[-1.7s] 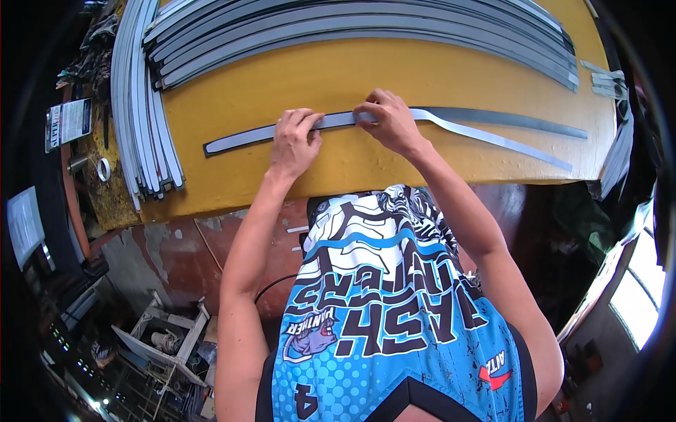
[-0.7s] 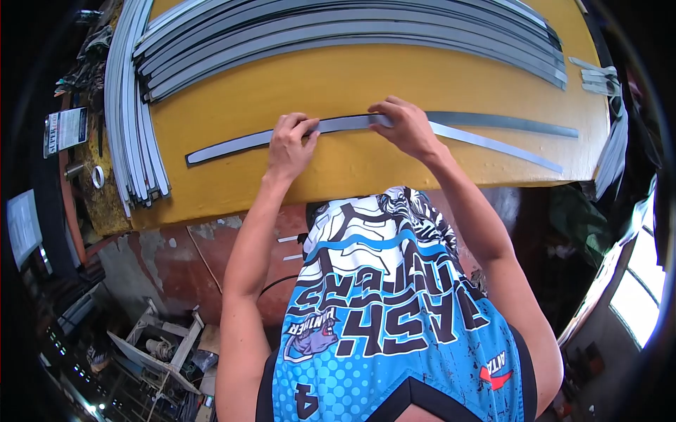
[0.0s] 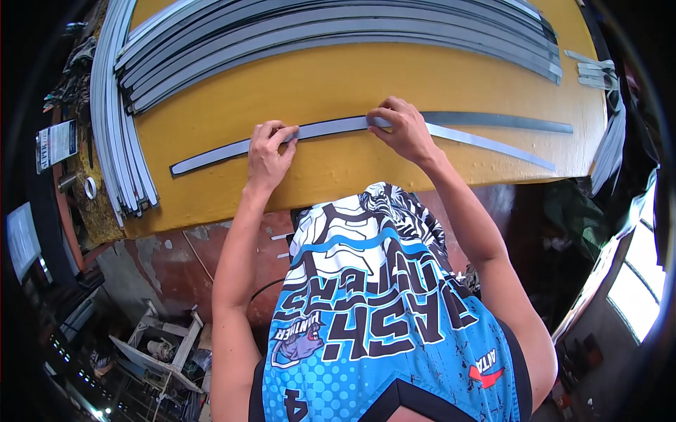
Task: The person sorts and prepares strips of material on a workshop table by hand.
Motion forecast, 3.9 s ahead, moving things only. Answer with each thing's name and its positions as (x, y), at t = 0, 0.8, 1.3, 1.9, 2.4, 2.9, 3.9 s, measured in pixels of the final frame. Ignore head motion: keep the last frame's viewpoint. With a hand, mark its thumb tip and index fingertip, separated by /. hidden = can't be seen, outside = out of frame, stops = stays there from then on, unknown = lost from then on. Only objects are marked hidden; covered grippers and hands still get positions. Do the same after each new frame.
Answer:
light grey strip: (362, 122) (363, 123) (381, 123) (401, 121) (396, 119) (396, 119) (413, 120)
dark grey backing strip: (391, 119) (392, 119) (413, 118) (432, 120) (420, 119) (416, 119) (431, 119)
left hand: (293, 139)/(293, 128) (293, 140)/(293, 129) (336, 131)/(336, 121) (355, 127)/(353, 118) (362, 129)/(355, 119) (363, 130)/(356, 120) (403, 125)/(404, 115)

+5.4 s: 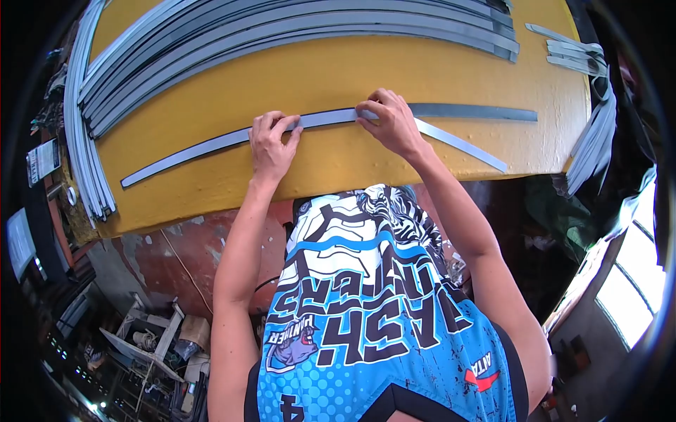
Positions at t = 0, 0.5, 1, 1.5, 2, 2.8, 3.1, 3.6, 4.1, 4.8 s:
light grey strip: (309, 121) (308, 121) (312, 121) (330, 119) (341, 117) (345, 116) (346, 116) (346, 116) (348, 114) (364, 113)
dark grey backing strip: (327, 117) (323, 118) (331, 117) (351, 116) (362, 114) (365, 112) (366, 112) (366, 112) (363, 114) (378, 112)
left hand: (299, 130)/(295, 120) (299, 130)/(296, 120) (325, 127)/(327, 119) (349, 117)/(349, 111) (358, 119)/(353, 110) (360, 118)/(355, 109) (361, 118)/(356, 108) (361, 117)/(356, 109) (399, 118)/(403, 108) (416, 116)/(415, 107)
right hand: (363, 119)/(362, 110) (362, 119)/(362, 109) (360, 120)/(361, 112) (394, 121)/(396, 108) (422, 117)/(423, 108) (424, 115)/(422, 105) (423, 116)/(422, 107) (424, 115)/(422, 107) (421, 116)/(420, 107) (462, 119)/(462, 110)

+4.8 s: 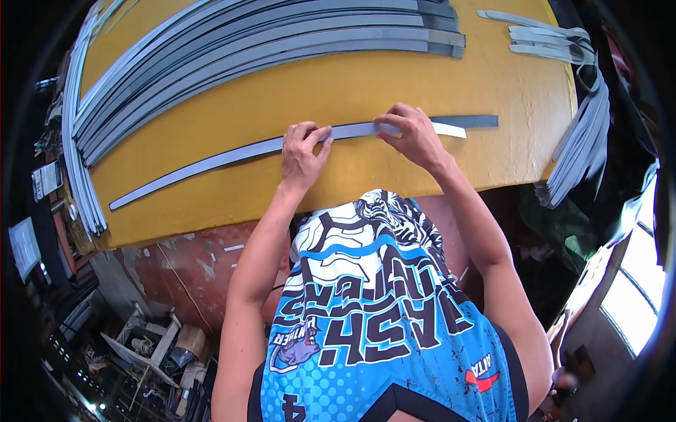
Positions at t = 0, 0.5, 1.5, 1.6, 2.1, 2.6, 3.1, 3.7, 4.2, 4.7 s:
light grey strip: (270, 146) (274, 144) (276, 143) (277, 143) (276, 144) (292, 142) (304, 139) (307, 137) stops
dark grey backing strip: (284, 142) (288, 141) (290, 140) (290, 140) (289, 141) (308, 139) (318, 137) (322, 134) stops
left hand: (328, 140)/(327, 131) (330, 139)/(327, 130) (329, 141)/(327, 131) (329, 141)/(327, 131) (331, 139)/(331, 128) (363, 132)/(365, 125) (375, 132)/(370, 123) (376, 133)/(371, 125) (379, 133)/(381, 123) (408, 128)/(408, 119)
right hand: (382, 136)/(381, 126) (381, 135)/(381, 125) (381, 134)/(380, 124) (382, 133)/(380, 124) (381, 133)/(380, 124) (390, 135)/(388, 121) (423, 131)/(422, 121) (422, 130)/(421, 121) (422, 130)/(420, 120) (428, 130)/(428, 117)

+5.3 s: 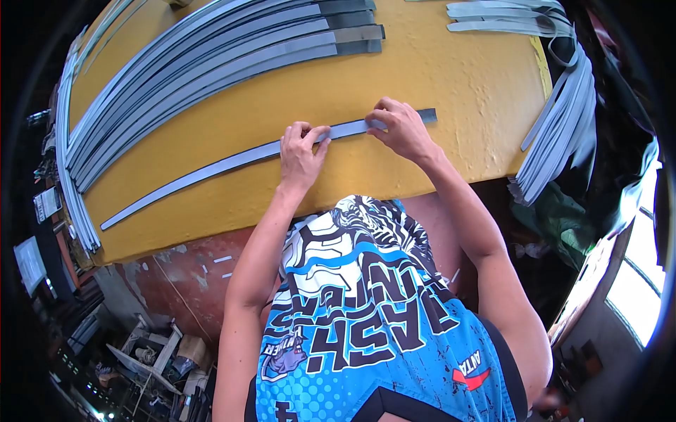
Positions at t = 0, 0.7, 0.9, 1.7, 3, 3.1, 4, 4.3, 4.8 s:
light grey strip: (230, 162) (235, 161) (237, 160) (243, 152) (256, 146) (256, 146) (250, 149) (248, 155) (238, 160)
dark grey backing strip: (245, 157) (250, 156) (252, 155) (259, 149) (272, 143) (272, 142) (266, 146) (264, 150) (256, 154)
left hand: (328, 140)/(325, 130) (328, 140)/(325, 130) (331, 139)/(325, 130) (361, 130)/(360, 120) (378, 127)/(375, 120) (378, 128)/(375, 119) (375, 139)/(376, 120) (381, 155)/(372, 120) (295, 171)/(268, 144)
right hand: (372, 132)/(371, 122) (372, 131)/(370, 120) (372, 130)/(370, 121) (395, 126)/(393, 111) (400, 127)/(403, 118) (400, 125)/(403, 116) (429, 113)/(427, 106) (384, 145)/(388, 115) (381, 147)/(397, 114)

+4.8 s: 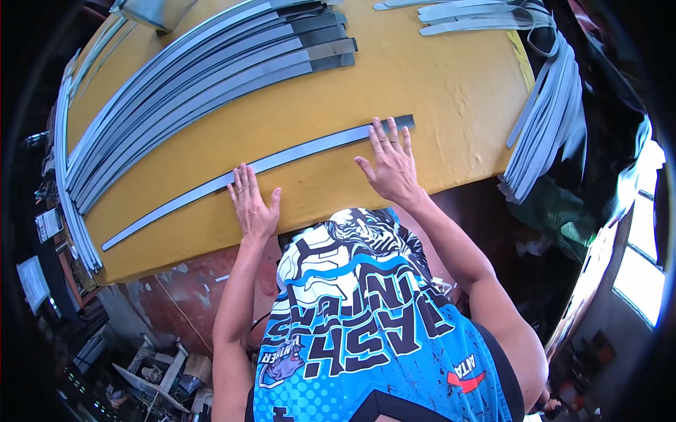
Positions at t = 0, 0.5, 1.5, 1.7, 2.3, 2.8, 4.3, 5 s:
light grey strip: (224, 180) (213, 186) (182, 203) (185, 201) (183, 206) (133, 158) (172, 125) hidden
dark grey backing strip: (240, 174) (226, 179) (193, 198) (197, 196) (194, 202) (141, 152) (183, 120) hidden
left hand: (280, 187)/(252, 164) (268, 190)/(242, 165) (113, 247)/(103, 244) (111, 247)/(102, 245) (106, 244)/(107, 245) (72, 216)/(76, 215) (100, 187)/(91, 187) unknown
right hand: (360, 158)/(373, 124) (326, 169)/(342, 133) (348, 130)/(387, 121) (355, 127)/(392, 122) (369, 118)/(368, 128) (320, 49)/(321, 52) (281, 164)/(301, 158) (279, 256)/(288, 253)

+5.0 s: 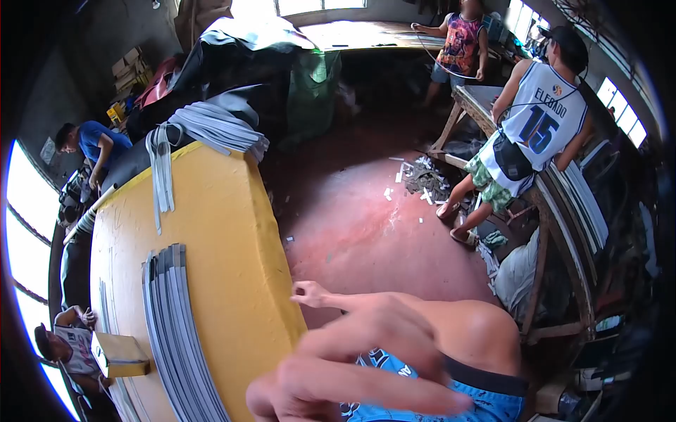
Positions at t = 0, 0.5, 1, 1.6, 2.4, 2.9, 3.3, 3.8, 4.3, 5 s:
left hand: outside/(423, 404) (545, 350)/(554, 356) (559, 341)/(530, 366) outside (302, 403)/(290, 411) (303, 405)/(290, 412) (303, 406)/(291, 413) outside outside outside
right hand: (292, 298)/(295, 293) (415, 285)/(418, 286) (417, 307)/(419, 308) (385, 302)/(387, 302) (353, 307)/(358, 306) (342, 302)/(347, 301) (357, 318)/(358, 316) (365, 387)/(366, 384) outside outside

